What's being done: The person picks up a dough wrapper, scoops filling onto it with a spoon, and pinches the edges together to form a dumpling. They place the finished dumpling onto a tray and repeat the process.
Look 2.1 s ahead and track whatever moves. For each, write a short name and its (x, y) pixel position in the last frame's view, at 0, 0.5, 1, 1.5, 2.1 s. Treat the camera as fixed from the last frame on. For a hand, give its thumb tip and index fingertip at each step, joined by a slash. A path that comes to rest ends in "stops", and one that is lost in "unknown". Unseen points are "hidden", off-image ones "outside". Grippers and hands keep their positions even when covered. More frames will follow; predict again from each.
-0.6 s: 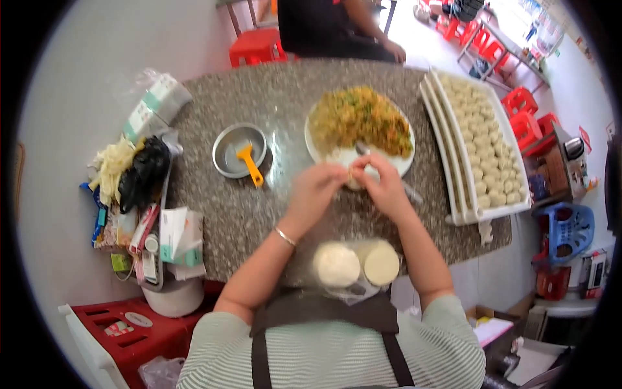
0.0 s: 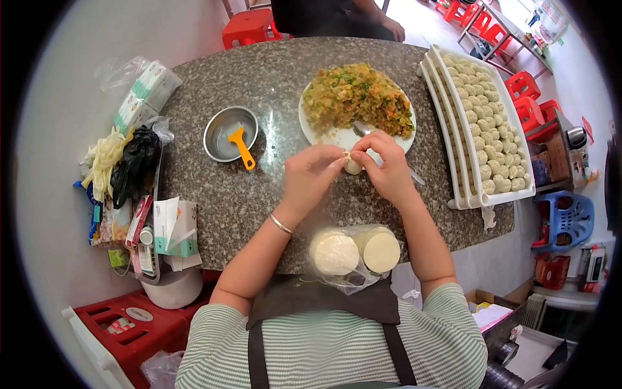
right hand: (356, 155)/(358, 153) (358, 152)/(360, 150) (350, 156)/(353, 154) (350, 155)/(352, 154) (364, 145)/(362, 139)

